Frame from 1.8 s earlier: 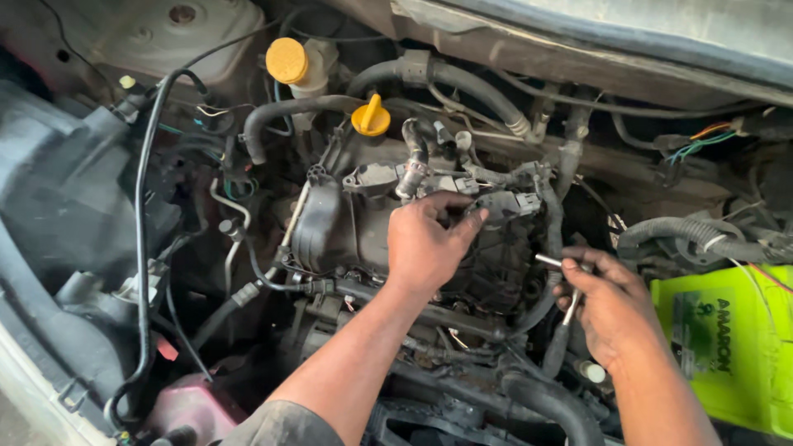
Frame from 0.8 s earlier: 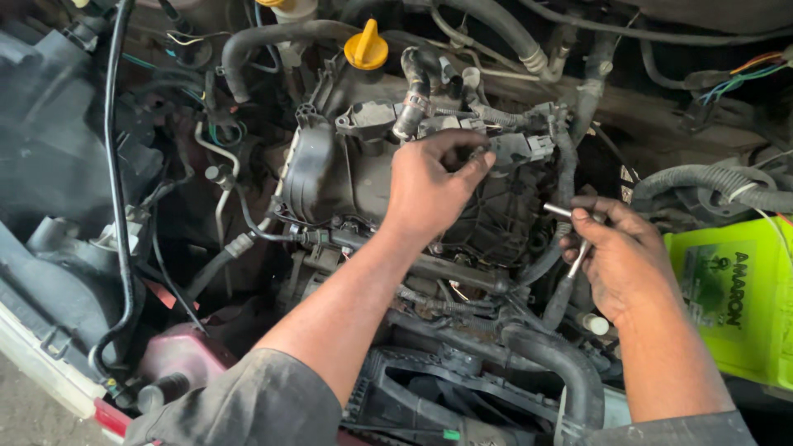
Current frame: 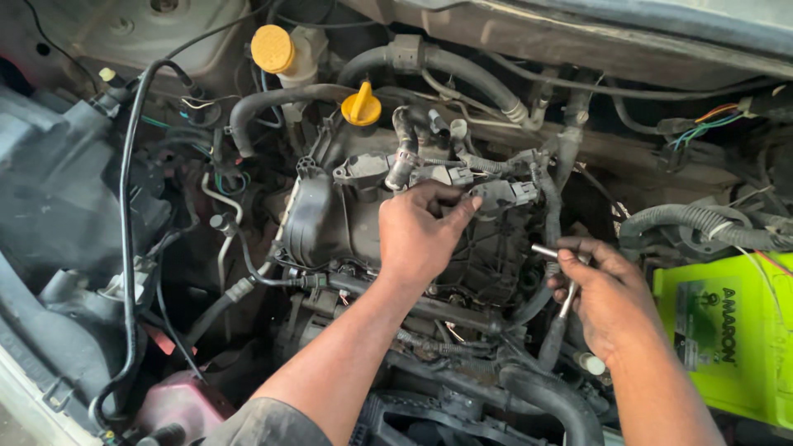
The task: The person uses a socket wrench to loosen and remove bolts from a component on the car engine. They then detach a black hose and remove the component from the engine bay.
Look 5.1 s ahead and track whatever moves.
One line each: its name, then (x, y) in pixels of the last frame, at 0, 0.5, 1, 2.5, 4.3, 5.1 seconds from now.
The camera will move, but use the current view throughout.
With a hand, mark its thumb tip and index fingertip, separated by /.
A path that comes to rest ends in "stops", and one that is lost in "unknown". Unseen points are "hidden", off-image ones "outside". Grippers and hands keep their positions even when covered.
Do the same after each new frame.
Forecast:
metal socket wrench with black handle: (567, 301) (567, 300) (567, 300) (574, 306) (579, 299) (562, 249)
grey ignition coil: (499, 195) (499, 195) (499, 195) (499, 195) (499, 195) (509, 210)
left hand: (473, 202)/(456, 195) (473, 207)/(464, 192) (473, 206)/(464, 191) (471, 166)/(535, 172) (392, 39)/(387, 11) (501, 234)/(479, 219)
right hand: (564, 256)/(561, 247) (563, 256)/(559, 248) (561, 257)/(557, 249) (566, 252)/(560, 244) (570, 247)/(566, 240) (530, 230)/(537, 197)

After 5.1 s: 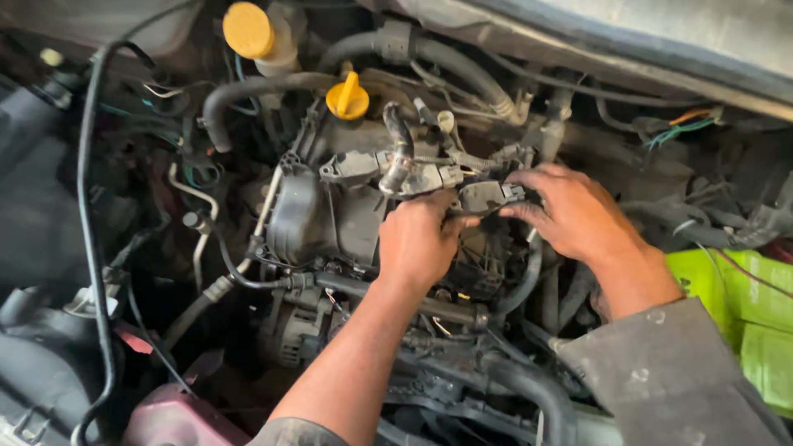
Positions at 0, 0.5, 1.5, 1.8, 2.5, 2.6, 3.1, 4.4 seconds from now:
metal socket wrench with black handle: (534, 233) (532, 220) (592, 249) (643, 233) (609, 212) (610, 212) (566, 233) (514, 171)
grey ignition coil: (483, 196) (488, 190) (608, 209) (619, 194) (585, 216) (576, 215) (539, 212) (539, 212)
grey ignition coil: (424, 178) (424, 178) (424, 178) (424, 178) (440, 172) (433, 172) (431, 173) (478, 131)
left hand: (475, 221)/(453, 205) (475, 211)/(455, 200) (581, 362)/(598, 355) (451, 268)/(442, 268) (437, 218)/(416, 218) (439, 213)/(419, 213) (406, 182)/(402, 184) (482, 153)/(456, 110)
right hand: (504, 214)/(510, 181) (514, 203)/(514, 172) (623, 162)/(599, 168) (612, 165)/(612, 183) (567, 172)/(566, 177) (564, 171)/(559, 179) (552, 193)/(558, 189) (510, 142)/(502, 113)

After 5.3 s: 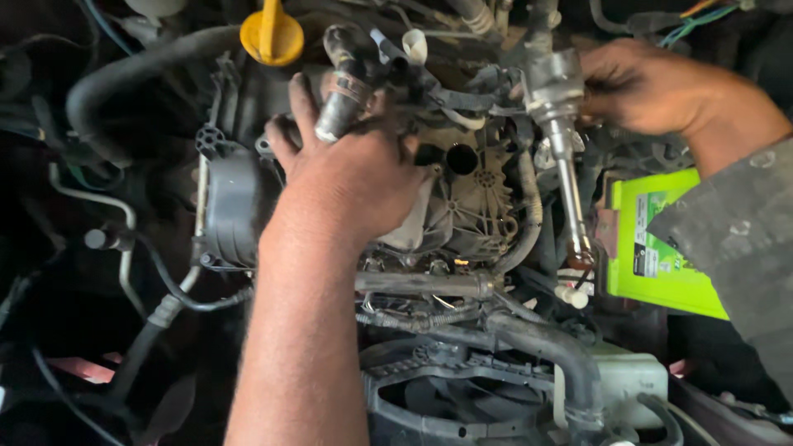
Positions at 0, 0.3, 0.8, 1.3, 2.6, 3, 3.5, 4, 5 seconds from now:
metal socket wrench with black handle: (579, 104) (603, 100) (587, 129) hidden hidden (496, 103) (614, 287) (503, 270) (571, 253)
grey ignition coil: (554, 93) (548, 138) (497, 192) (497, 192) (497, 192) (497, 192) (497, 192) (497, 192) (541, 193)
grey ignition coil: hidden hidden hidden (312, 132) (312, 111) (365, 94) (355, 105) (350, 63) (471, 144)
short black hose with metal end: (344, 89) (344, 89) (344, 89) (348, 109) (329, 107) (361, 74) (348, 119) stops
left hand: (396, 155)/(391, 83) (364, 152)/(332, 61) (321, 149)/(301, 85) (281, 155)/(269, 135) (319, 139)/(282, 116) (351, 118)/(321, 59) (388, 100)/(362, 51) (403, 90)/(369, 58) (492, 163)/(467, 157)
right hand: (568, 116)/(531, 99) (567, 140)/(526, 118) (534, 156)/(506, 125) (379, 132)/(359, 104) (366, 106)/(349, 75) (439, 141)/(438, 67) (598, 260)/(614, 234) (496, 237)/(516, 188) (557, 233)/(559, 215)

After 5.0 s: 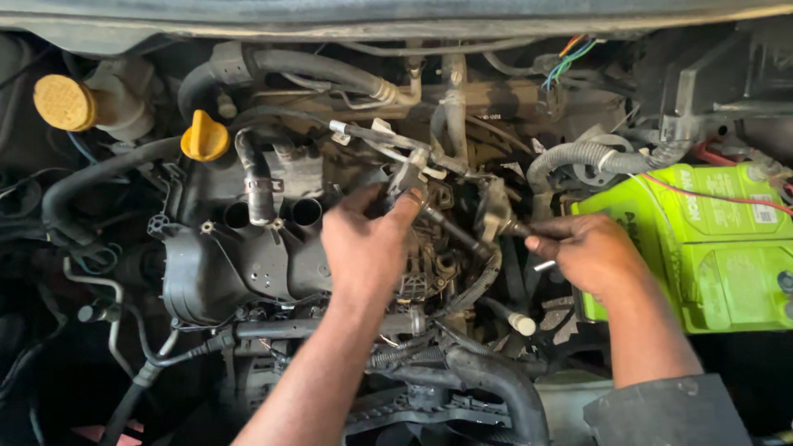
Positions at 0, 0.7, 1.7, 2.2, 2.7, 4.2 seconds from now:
metal socket wrench with black handle: (545, 264) (503, 288) (547, 263) (549, 269) (551, 261) (562, 240)
grey ignition coil: (408, 180) (447, 220) (448, 221) (468, 214) hidden (478, 248)
left hand: (415, 195)/(403, 191) (461, 240)/(434, 232) (462, 239)/(437, 236) (477, 252)/(450, 252) (437, 216)/(432, 211) (348, 196)/(302, 157)
right hand: (526, 245)/(530, 229) (486, 273)/(492, 259) (539, 239)/(545, 231) (539, 237)/(554, 232) (538, 237)/(552, 229) (559, 220)/(566, 207)

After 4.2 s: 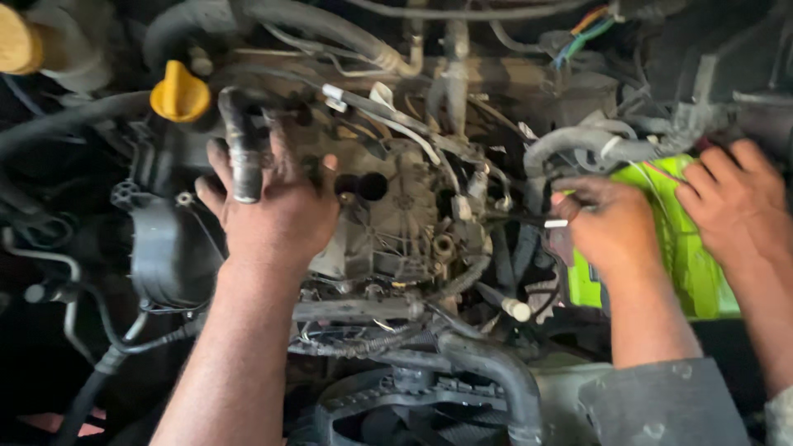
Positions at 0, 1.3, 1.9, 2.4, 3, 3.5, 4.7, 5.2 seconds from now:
metal socket wrench with black handle: (558, 223) hidden hidden hidden (499, 254) (505, 301) (492, 283) (514, 218)
left hand: (329, 167)/(274, 119) (264, 187)/(258, 165) (258, 190)/(248, 178) (238, 163)/(225, 159) (466, 210)/(466, 198) (473, 236)/(447, 217) (464, 249)/(463, 225) (463, 238)/(453, 217)
right hand: (556, 202)/(563, 188) (561, 80)/(566, 72) (566, 132)/(571, 122) (582, 184)/(575, 165) (481, 270)/(486, 241) (466, 281)/(476, 267) (496, 313)/(526, 291) (543, 264)/(550, 242)

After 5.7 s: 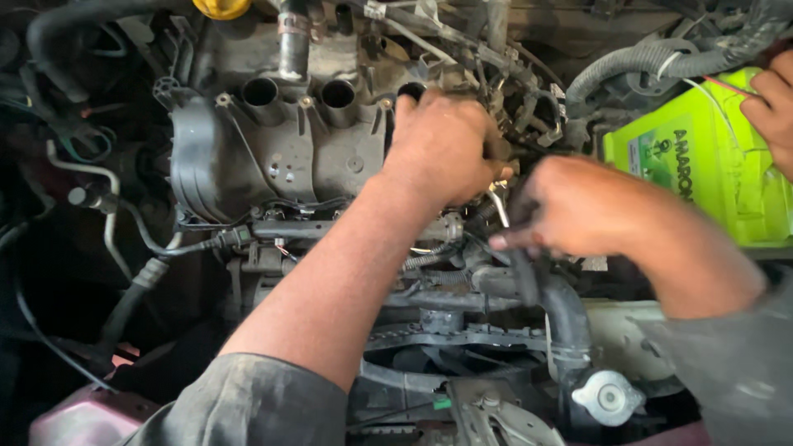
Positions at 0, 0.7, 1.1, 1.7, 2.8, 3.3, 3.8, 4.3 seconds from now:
metal socket wrench with black handle: (508, 229) (505, 215) (534, 169) (540, 190) (526, 194) (539, 167) (519, 183) (518, 184)
left hand: (501, 175)/(489, 158) (506, 171)/(489, 146) (506, 167)/(485, 144) (504, 171)/(490, 91) (506, 167)/(478, 104) (506, 169)/(476, 95) (503, 164)/(477, 98) (487, 123)/(469, 67)
right hand: (517, 237)/(537, 216) (530, 229)/(555, 214) (547, 193)/(554, 174) (546, 201)/(563, 181) (535, 212)/(542, 196) (541, 193)/(552, 164) (532, 195)/(529, 172) (541, 197)/(543, 178)

